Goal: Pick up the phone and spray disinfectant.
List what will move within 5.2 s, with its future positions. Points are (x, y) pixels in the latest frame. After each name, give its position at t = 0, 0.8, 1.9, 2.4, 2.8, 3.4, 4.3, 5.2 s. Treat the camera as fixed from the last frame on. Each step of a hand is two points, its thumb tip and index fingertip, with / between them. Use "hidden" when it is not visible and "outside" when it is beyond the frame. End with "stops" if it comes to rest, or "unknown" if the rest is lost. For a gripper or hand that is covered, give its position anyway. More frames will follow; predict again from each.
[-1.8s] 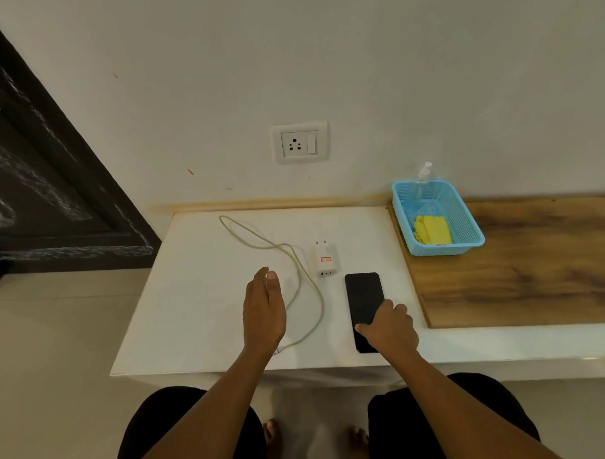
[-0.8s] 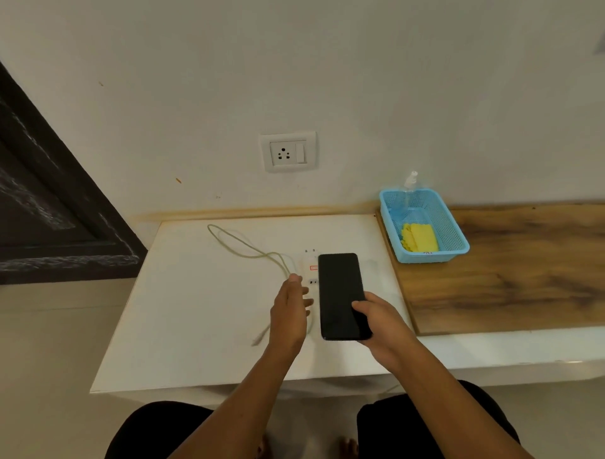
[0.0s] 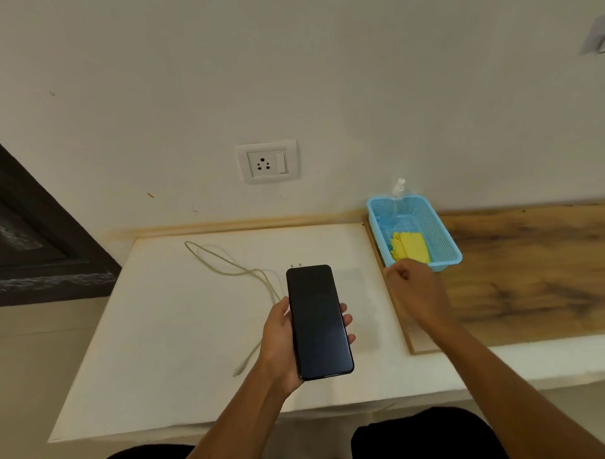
small clear spray bottle: (397, 199) (397, 199) (388, 253) (354, 335) (351, 321) (359, 322) (358, 325) (361, 250)
left hand: (297, 296)/(336, 301) (303, 294)/(340, 295) (301, 292)/(335, 288) (291, 298)/(328, 301) (288, 295)/(327, 296) (288, 298)/(330, 298) (286, 295)/(328, 293) (288, 301)/(325, 298)
right hand: (388, 267)/(387, 277) (385, 208)/(407, 199) (377, 240)/(387, 183) (330, 339)/(337, 286) (336, 316)/(338, 269) (342, 312)/(344, 269) (343, 320)/(344, 275) (353, 248)/(367, 239)

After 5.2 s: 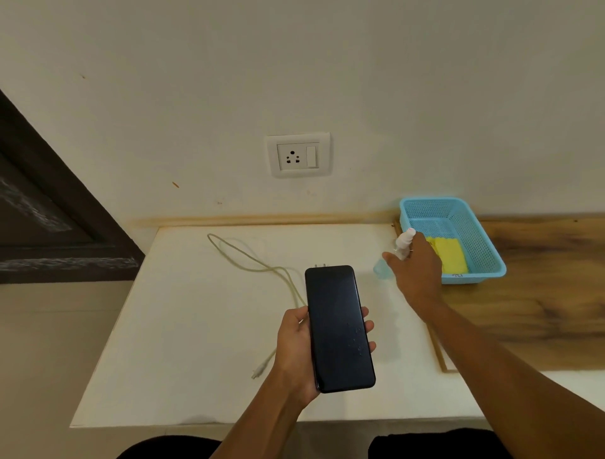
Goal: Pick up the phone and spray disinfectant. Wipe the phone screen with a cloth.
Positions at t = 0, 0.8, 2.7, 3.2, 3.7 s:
black smartphone: (339, 327) (337, 323) (339, 320) (344, 311) (332, 318)
yellow cloth: (448, 256) (448, 256) (329, 270) (341, 356) (332, 253)
left hand: (315, 306)/(355, 307) (311, 301)/(352, 301) (322, 292)/(354, 299) (324, 295)/(366, 297) (318, 294)/(354, 296)
right hand: (385, 252)/(401, 244) (385, 268)/(397, 254) (351, 300)/(338, 280) (323, 398)/(329, 350) (338, 289)/(335, 267)

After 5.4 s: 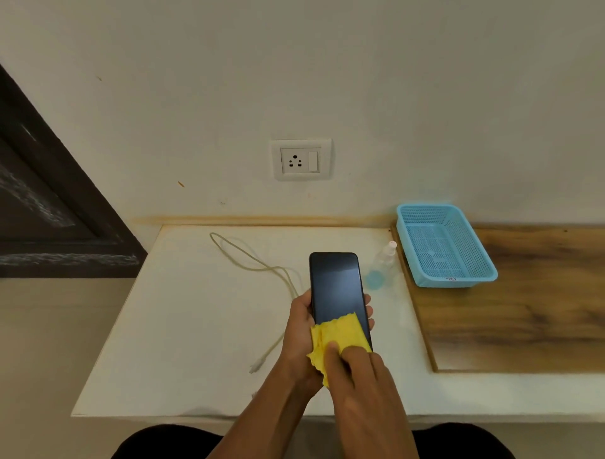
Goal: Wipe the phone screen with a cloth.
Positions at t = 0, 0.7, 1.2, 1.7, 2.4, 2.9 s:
black smartphone: (339, 308) (335, 307) (325, 311) (330, 294) (340, 298) (321, 330)
yellow cloth: (338, 343) (342, 235) (339, 276) (351, 335) (358, 235) (327, 243)
left hand: (326, 293)/(365, 297) (316, 286)/(346, 291) (322, 286)/(352, 293) (315, 277)/(354, 277) (317, 279)/(346, 284) (315, 283)/(350, 286)
right hand: (337, 430)/(331, 387) (348, 268)/(346, 255) (341, 315)/(335, 298) (350, 409)/(345, 360) (365, 257)/(361, 250) (324, 279)/(319, 263)

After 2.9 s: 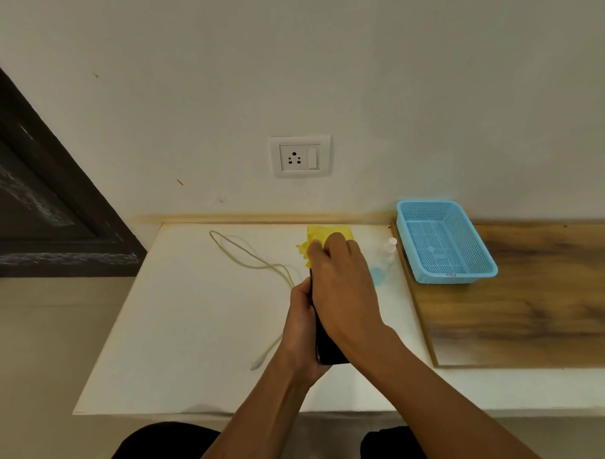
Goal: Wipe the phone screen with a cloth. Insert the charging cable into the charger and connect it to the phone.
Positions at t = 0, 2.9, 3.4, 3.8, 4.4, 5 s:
black smartphone: (321, 326) (333, 291) (320, 286) (322, 295) (341, 314) (361, 351)
yellow cloth: (327, 239) (331, 334) (405, 291) (395, 305) (402, 315) (402, 315)
left hand: (315, 280)/(350, 282) (312, 276)/(348, 277) (300, 269)/(336, 266) (303, 277)/(339, 277) (318, 290)/(343, 298) (336, 344)/(359, 337)
right hand: (325, 276)/(319, 260) (324, 412)/(314, 377) (409, 313)/(410, 296) (394, 336)/(396, 325) (361, 319)/(344, 318) (378, 355)/(371, 346)

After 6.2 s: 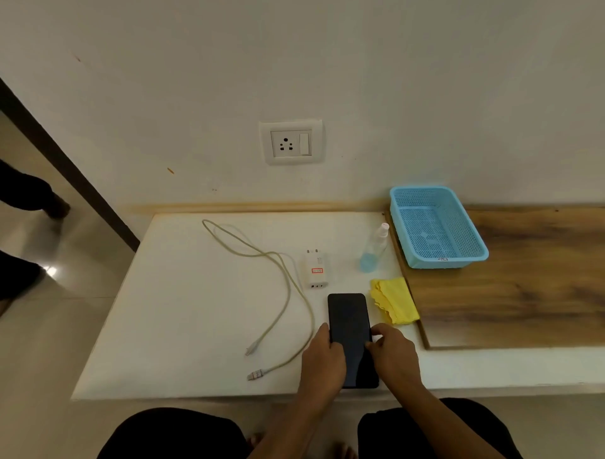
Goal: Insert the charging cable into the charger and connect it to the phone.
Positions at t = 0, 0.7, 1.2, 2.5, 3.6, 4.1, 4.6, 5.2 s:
black smartphone: (353, 339) (349, 337) (349, 337) (333, 336) stops
white charger adapter: (316, 270) (316, 270) (316, 270) (314, 263) (263, 281) (275, 279) (282, 279) (289, 280)
white charging cable: (275, 257) (275, 257) (275, 257) (275, 257) (273, 257) (252, 258) (256, 258) (261, 262)
left hand: (332, 345)/(343, 345) (338, 345)/(339, 330) (335, 345)/(337, 333) (278, 300)/(284, 284) (258, 278)/(263, 280) (271, 277)/(275, 280) (277, 276)/(282, 280) (285, 279)/(288, 278)
right hand: (368, 341)/(368, 334) (369, 344)/(362, 340) (371, 340)/(368, 342) (307, 272)/(324, 274) (263, 413)/(267, 391) (295, 307)/(291, 307) (294, 307)/(293, 315) (296, 303)/(295, 315)

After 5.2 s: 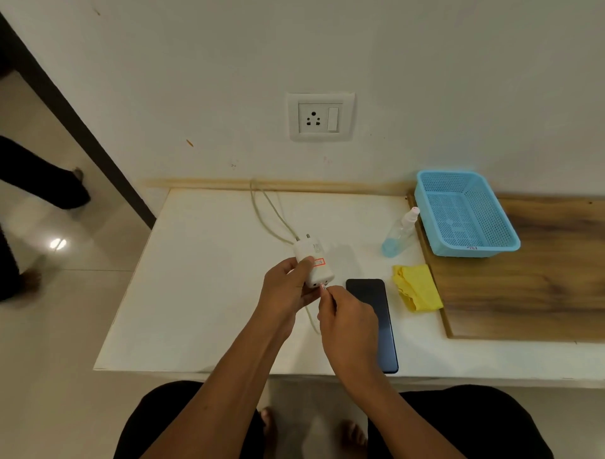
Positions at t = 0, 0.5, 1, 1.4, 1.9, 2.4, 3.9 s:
white charger adapter: (315, 262) (321, 263) (322, 250) (323, 176) (316, 143) (314, 133) (313, 133)
left hand: (310, 260)/(313, 259) (317, 259)/(324, 261) (313, 247)/(327, 250) (283, 259)/(286, 253) (279, 257)/(285, 250) (277, 255)/(283, 247) (277, 293)/(280, 292)
right hand: (323, 286)/(320, 297) (328, 288)/(319, 299) (327, 257)/(317, 265) (327, 180)/(321, 190) (317, 148)/(317, 157) (314, 133)/(318, 145) (353, 323)/(384, 322)

